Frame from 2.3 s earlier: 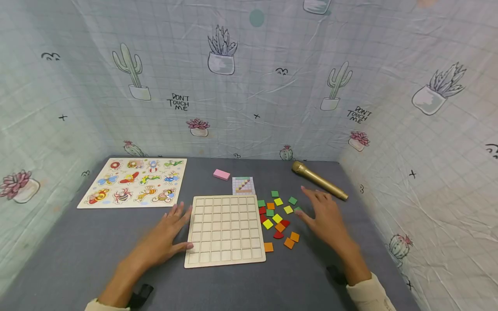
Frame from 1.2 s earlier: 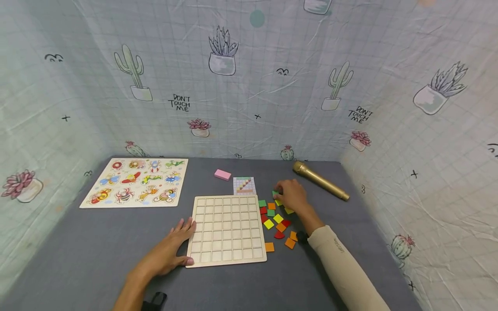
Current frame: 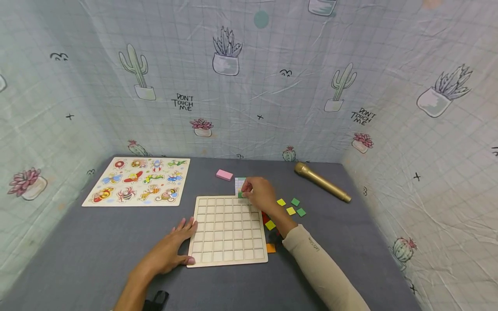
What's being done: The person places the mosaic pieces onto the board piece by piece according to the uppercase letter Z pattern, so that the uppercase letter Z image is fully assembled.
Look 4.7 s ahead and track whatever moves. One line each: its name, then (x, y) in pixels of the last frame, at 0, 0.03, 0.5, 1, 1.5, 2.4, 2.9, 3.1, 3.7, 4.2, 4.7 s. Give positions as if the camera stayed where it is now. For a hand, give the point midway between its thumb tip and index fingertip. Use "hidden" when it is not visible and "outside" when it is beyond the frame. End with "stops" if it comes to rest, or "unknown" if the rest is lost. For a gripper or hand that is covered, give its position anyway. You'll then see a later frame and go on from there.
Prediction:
green square tile: (241, 195) (240, 195) (219, 199) (211, 202) stops
green square tile: (264, 204) (264, 204) (264, 204) (264, 204) (264, 204) (264, 204) (264, 204) (264, 204) (263, 202) (252, 197) (233, 200)
right hand: (241, 194) (239, 194) (219, 198) (211, 199) (211, 200) (240, 198) (258, 200) (261, 202) (263, 201) (252, 196) (233, 200)

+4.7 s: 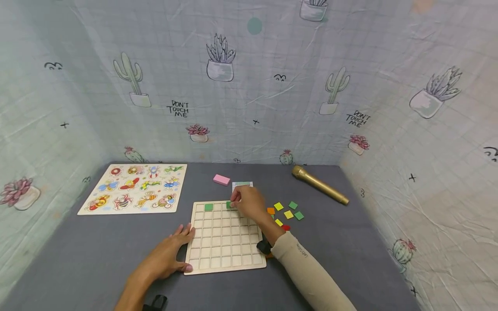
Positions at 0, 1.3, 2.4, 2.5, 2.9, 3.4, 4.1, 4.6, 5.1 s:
green square tile: (230, 205) (217, 207) stops
green square tile: (270, 218) (270, 218) (270, 218) (270, 219) (269, 218) (269, 219) (244, 206) (230, 205) (225, 207)
right hand: (229, 204) (218, 206) (265, 212) (267, 215) (268, 219) (267, 218) (244, 204) (230, 204) (225, 206)

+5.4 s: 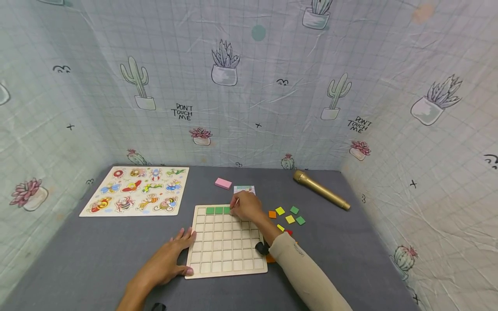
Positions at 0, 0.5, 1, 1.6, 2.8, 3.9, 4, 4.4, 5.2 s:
green square tile: (294, 210) (294, 210) (294, 209) (294, 209) (271, 205) (235, 209) stops
right hand: (229, 211) (249, 209) (272, 207) (292, 207) (272, 204) (236, 207) (236, 207) (244, 207) (278, 206)

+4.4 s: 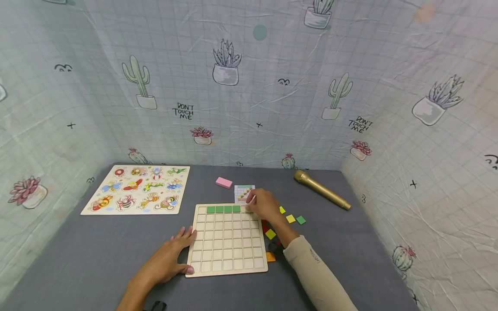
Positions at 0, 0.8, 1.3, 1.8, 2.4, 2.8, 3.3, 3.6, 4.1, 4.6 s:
green square tile: (301, 220) (301, 220) (301, 220) (300, 219) (297, 215) (278, 210) (253, 208) (245, 208) stops
right hand: (245, 206) (279, 206) (296, 214) (298, 221) (297, 215) (278, 209) (253, 206) (246, 206) (243, 209) (256, 205)

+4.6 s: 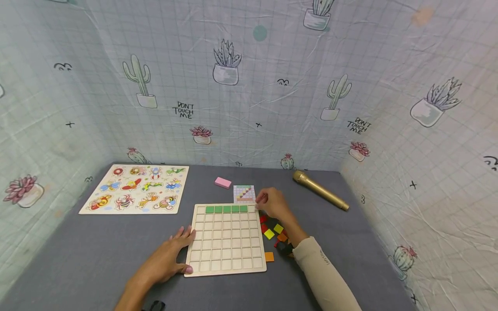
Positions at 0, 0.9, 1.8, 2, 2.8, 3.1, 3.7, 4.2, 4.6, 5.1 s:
red quarter-circle tile: (264, 219) (264, 218) (257, 209) (252, 211) (243, 214) stops
right hand: (255, 205) (261, 220) (254, 210) (249, 210) (242, 214) (242, 215) (242, 215) (248, 212) (266, 205) (278, 211)

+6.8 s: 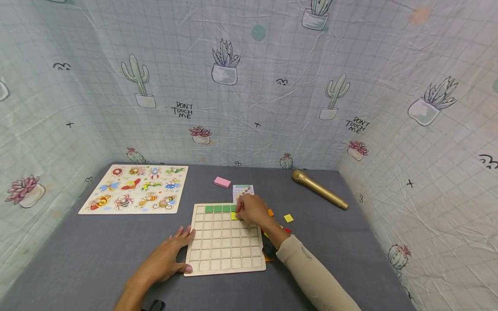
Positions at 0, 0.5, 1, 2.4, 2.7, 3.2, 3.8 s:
red quarter-circle tile: (263, 228) (263, 228) (263, 228) (263, 227) (264, 226) (261, 218) (256, 213)
right hand: (234, 215) (252, 206) (273, 209) (262, 227) (261, 228) (260, 220) (254, 215)

